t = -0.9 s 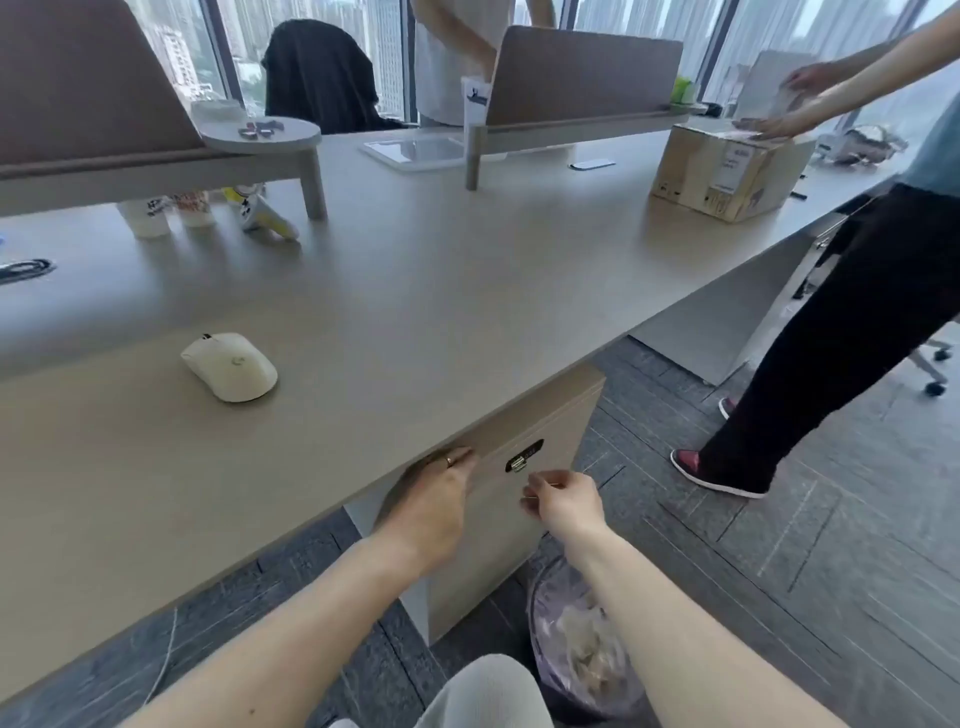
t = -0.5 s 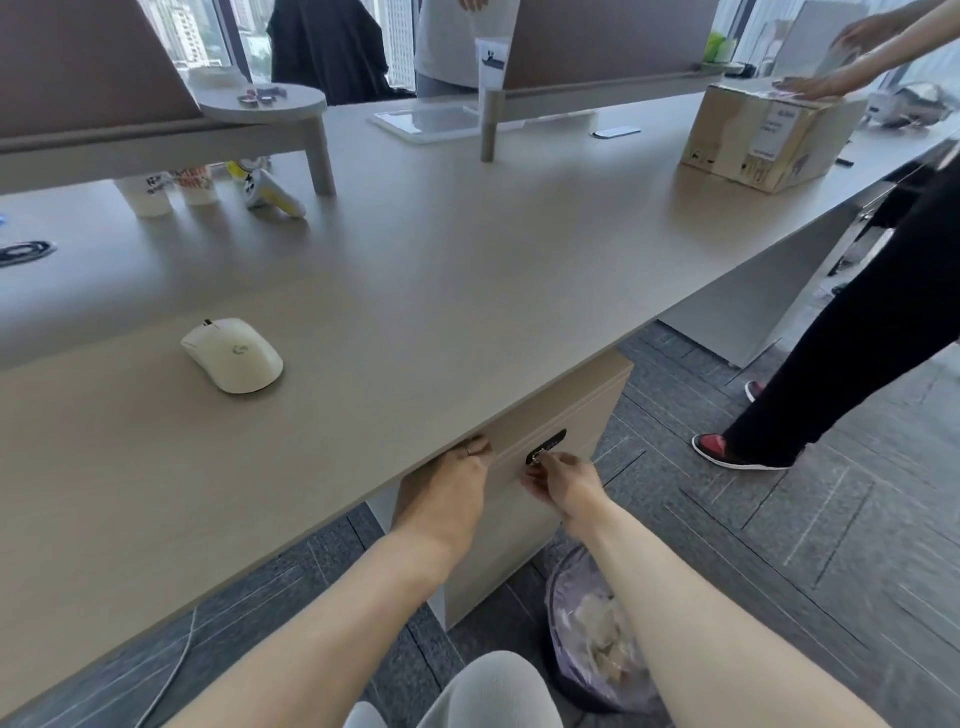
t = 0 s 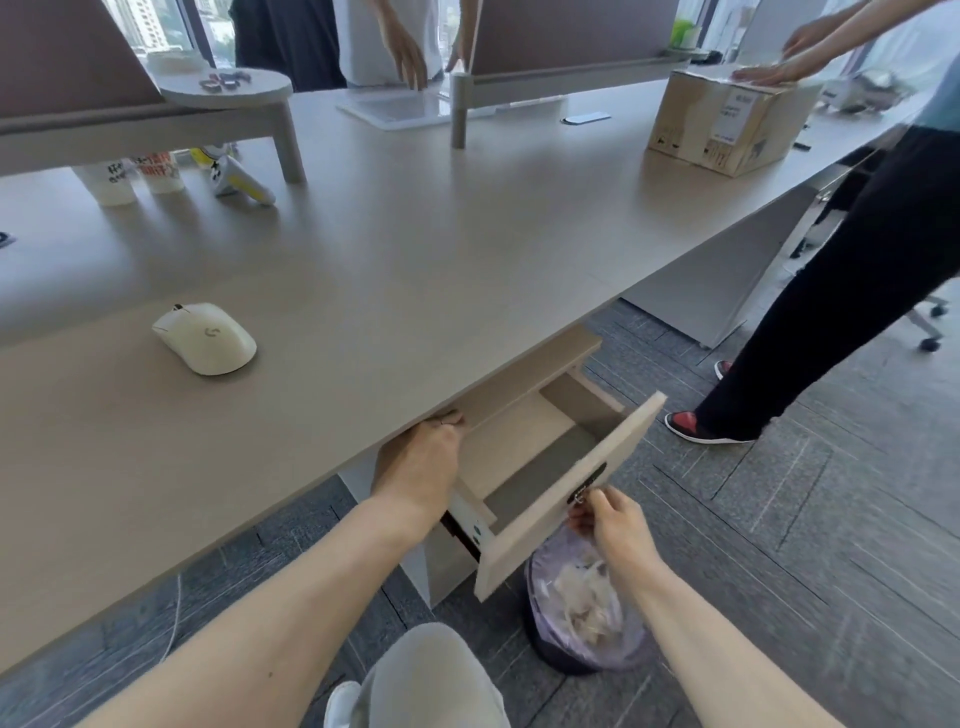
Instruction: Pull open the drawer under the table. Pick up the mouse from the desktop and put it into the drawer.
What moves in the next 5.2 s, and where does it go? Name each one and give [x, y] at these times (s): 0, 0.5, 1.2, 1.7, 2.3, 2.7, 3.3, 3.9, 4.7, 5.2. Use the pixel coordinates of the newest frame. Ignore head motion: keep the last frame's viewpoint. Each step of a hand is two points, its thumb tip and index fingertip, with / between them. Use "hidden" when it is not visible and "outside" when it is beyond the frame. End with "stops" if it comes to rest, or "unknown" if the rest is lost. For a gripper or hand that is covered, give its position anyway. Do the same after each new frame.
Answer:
white computer mouse: [206, 338] [206, 338] [206, 338] [206, 338] [206, 338] [190, 334] [295, 329] [619, 432] [573, 464] [551, 462]
light wooden drawer with lock: [552, 465] [592, 523] [596, 519] stops
left hand: [423, 448]/[462, 418] [449, 479]/[473, 435] [506, 455]/[511, 406] [125, 358]/[96, 330] [36, 447]/outside [41, 438]/outside [38, 449]/[9, 421] [444, 460]/[454, 414] [520, 538]/[473, 400] [520, 539]/[474, 399]
right hand: [595, 497]/[576, 507] [673, 571]/[656, 580] [703, 537]/[687, 558] [556, 347]/[558, 337] [179, 348]/[212, 317] [157, 367]/[175, 298] [277, 361]/[294, 287] [605, 467]/[643, 391] [573, 489]/[592, 459] [560, 492]/[571, 469]

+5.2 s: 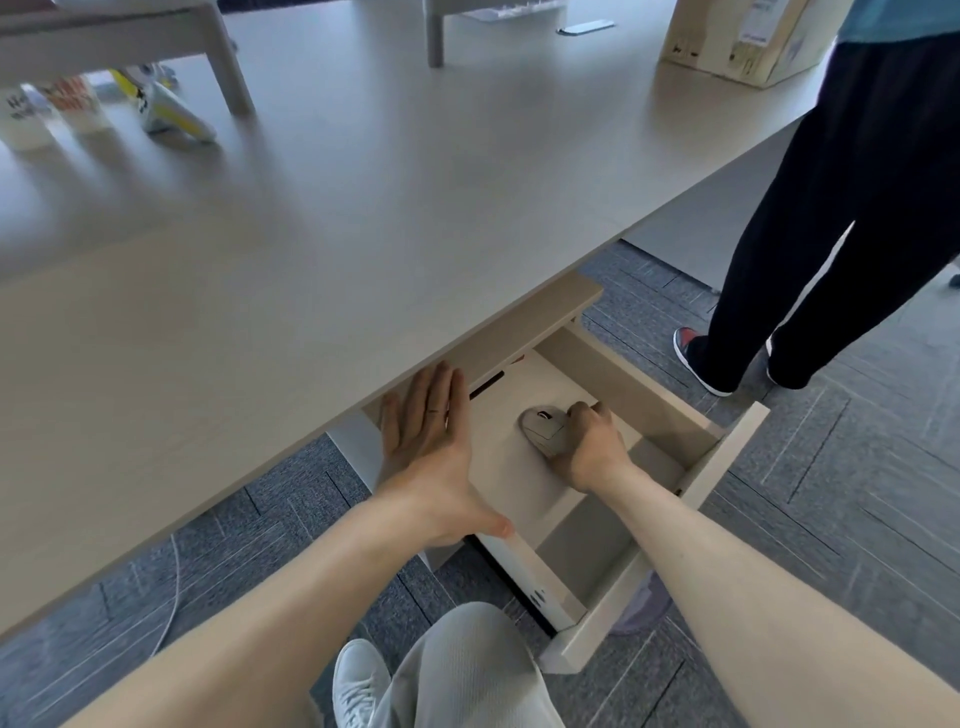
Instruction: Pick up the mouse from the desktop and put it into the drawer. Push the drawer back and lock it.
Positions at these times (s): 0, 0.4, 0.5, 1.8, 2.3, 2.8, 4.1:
light wooden drawer with lock: [600, 488] [600, 488] [600, 488] [585, 473] [546, 436] [528, 401] [505, 393]
left hand: [510, 522]/[452, 364] [510, 521]/[454, 364] [510, 522]/[455, 363] [527, 451]/[456, 362] [515, 431]/[455, 361] [488, 432]/[453, 359] [478, 439]/[454, 358]
right hand: [558, 462]/[571, 435] [559, 465]/[571, 432] [558, 464]/[571, 431] [666, 470]/[679, 441] [600, 417]/[624, 386] [551, 386]/[543, 355] [535, 369]/[543, 343]

